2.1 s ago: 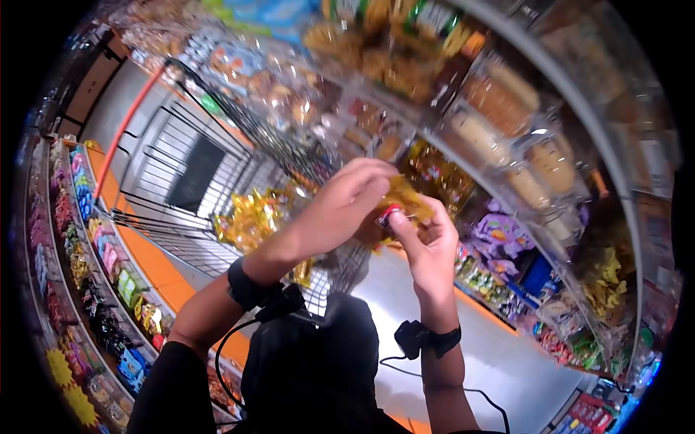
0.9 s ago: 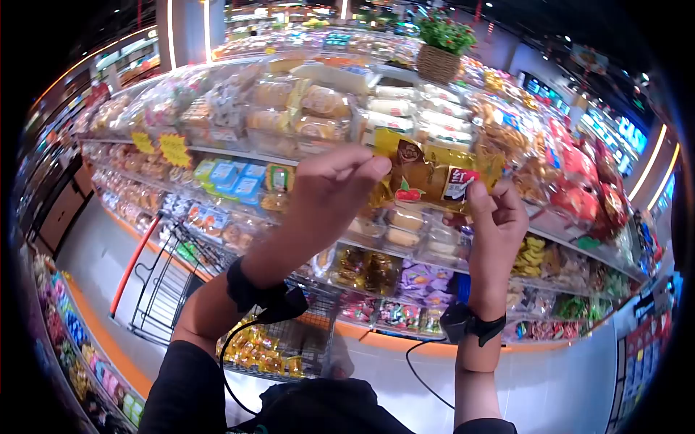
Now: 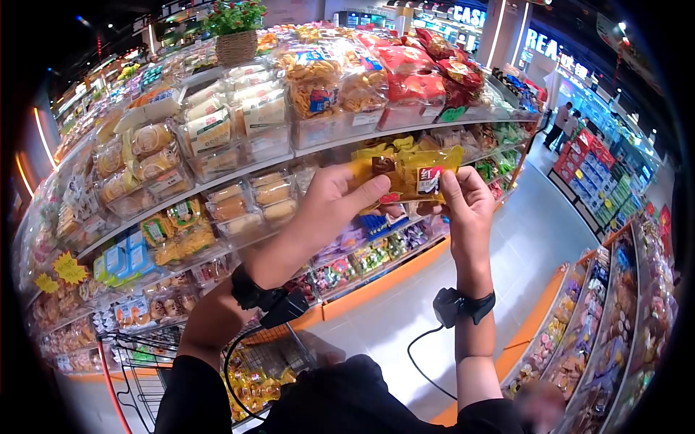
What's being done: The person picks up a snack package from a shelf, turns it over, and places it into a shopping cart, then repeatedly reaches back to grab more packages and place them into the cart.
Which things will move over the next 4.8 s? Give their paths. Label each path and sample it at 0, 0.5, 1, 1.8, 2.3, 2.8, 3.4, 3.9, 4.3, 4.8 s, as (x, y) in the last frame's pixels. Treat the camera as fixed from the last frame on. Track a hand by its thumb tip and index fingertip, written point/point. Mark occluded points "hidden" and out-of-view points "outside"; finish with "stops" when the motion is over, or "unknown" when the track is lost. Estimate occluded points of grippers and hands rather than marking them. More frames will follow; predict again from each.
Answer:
yellow wrapped snack cake: (408, 175) (393, 184) (447, 191) (433, 241) (298, 262) (269, 264) (266, 267) hidden hidden hidden
left hand: (386, 179)/(395, 177) (376, 172)/(390, 169) (422, 172)/(431, 172) (413, 240)/(420, 230) (286, 269)/(284, 266) (263, 268)/(254, 263) (261, 279)/(257, 271) (237, 349)/(235, 347) (226, 370)/(219, 367) (226, 378)/(217, 372)
right hand: (447, 172)/(441, 178) (434, 184)/(431, 188) (482, 199)/(478, 207) (454, 254)/(462, 236) (310, 261)/(313, 254) (276, 261)/(277, 256) (270, 263)/(272, 258) (248, 294)/(249, 284) (233, 357)/(237, 354) (226, 363)/(232, 363)

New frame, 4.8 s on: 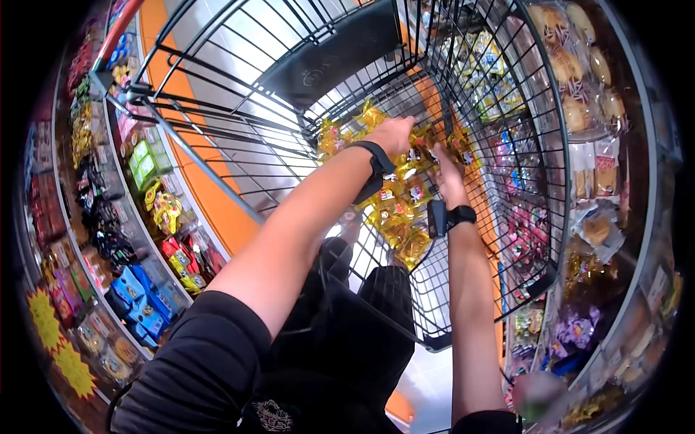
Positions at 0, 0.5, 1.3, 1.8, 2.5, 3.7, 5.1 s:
yellow wrapped snack cake: (424, 141) (504, 232) outside outside (550, 390) (587, 266) (590, 262)
left hand: (409, 147)/(414, 121) (492, 215)/(484, 200) outside outside (544, 389)/(541, 373) (583, 271)/(587, 255) (593, 286)/(590, 261)
right hand: (438, 145)/(436, 151) (504, 253)/(505, 219) outside/(461, 433) outside (544, 400)/(554, 388) (584, 274)/(584, 273) (585, 258)/(583, 259)

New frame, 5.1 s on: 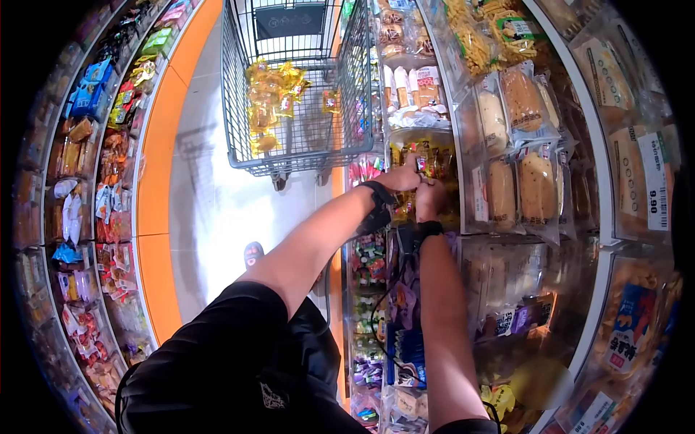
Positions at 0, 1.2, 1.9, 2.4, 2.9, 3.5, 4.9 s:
left hand: (427, 177)/(418, 154) (416, 175)/(420, 159) (416, 168)/(417, 152) (392, 164)/(388, 151) (190, 76)/(197, 73) (214, 17)/(221, 17) (274, 80)/(296, 75)
right hand: (423, 176)/(424, 185) (420, 175)/(426, 183) (415, 172)/(426, 182) (413, 175)/(418, 185) (273, 95)/(285, 108) (287, 95)/(287, 100) (273, 72)/(286, 87)

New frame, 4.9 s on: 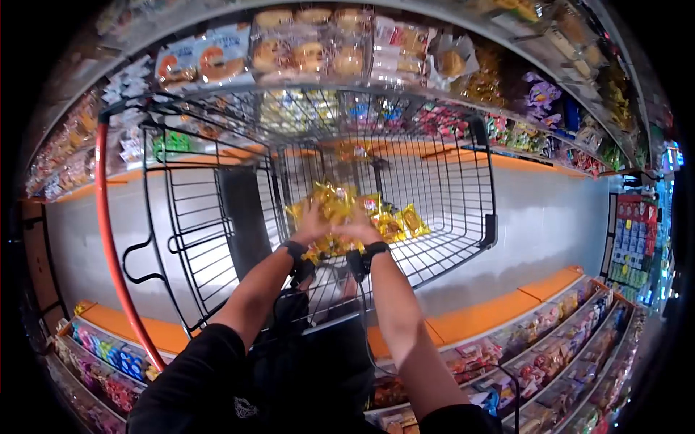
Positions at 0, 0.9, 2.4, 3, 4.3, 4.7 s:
yellow wrapped snack cake: hidden (346, 201) (595, 376) hidden (539, 147) (499, 93)
left hand: (332, 225)/(318, 198) (334, 199)/(330, 194) (603, 394)/(603, 369) unknown
right hand: (334, 228)/(345, 208) (361, 212)/(366, 192) (605, 375)/(610, 343) unknown

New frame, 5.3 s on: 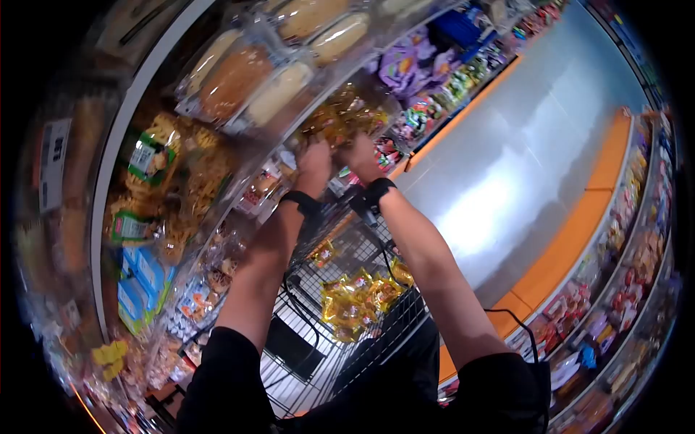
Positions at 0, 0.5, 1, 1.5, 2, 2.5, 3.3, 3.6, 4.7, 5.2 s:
yellow wrapped snack cake: (338, 139) (328, 127) (331, 129) (319, 107) (322, 110) (322, 110) hidden hidden hidden hidden
left hand: (327, 156)/(321, 138) (317, 144)/(311, 131) (323, 118)/(310, 103) (300, 113)/(296, 107) (301, 116)/(293, 110) (311, 107)/(312, 101) (350, 103)/(338, 92) (346, 93)/(338, 86) (336, 79)/(330, 73) (329, 89)/(325, 98)
right hand: (336, 152)/(350, 135) (327, 142)/(340, 127) (331, 141)/(345, 120) (316, 101)/(329, 87) (321, 77)/(321, 72) (357, 97)/(374, 89) (349, 122)/(355, 106) (349, 114)/(363, 96) (352, 114)/(373, 102) (348, 116)/(367, 104)

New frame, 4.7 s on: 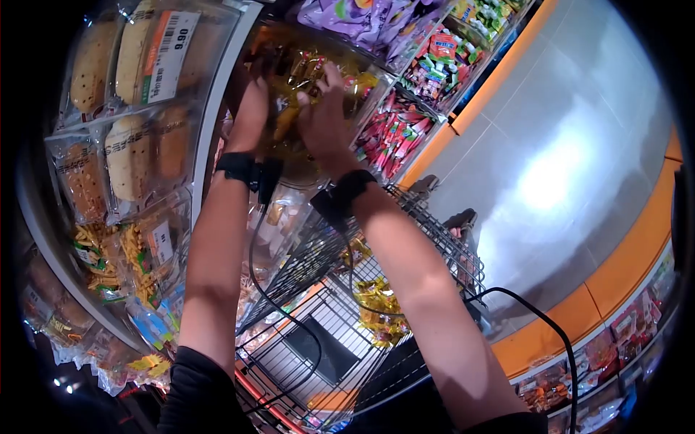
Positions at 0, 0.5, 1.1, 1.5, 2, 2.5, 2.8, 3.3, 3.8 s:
yellow wrapped snack cake: (357, 252) (357, 252) (357, 252) (357, 252) (354, 255) (352, 258) (356, 250) (336, 269) (301, 150)
left hand: (260, 60)/(254, 54) (273, 71)/(280, 81) (280, 60)/(284, 77) (275, 61)/(276, 81) (248, 228)/(263, 217) (344, 276)/(346, 274) (352, 257)/(354, 255) (334, 291)/(319, 271) (289, 177)/(273, 162)
right hand: (303, 96)/(326, 68) (294, 103)/(318, 74) (295, 101)/(309, 79) (307, 102)/(309, 82) (345, 167)/(339, 165) (348, 257)/(359, 248) (346, 259)/(354, 252) (334, 276)/(343, 250) (316, 153)/(321, 127)

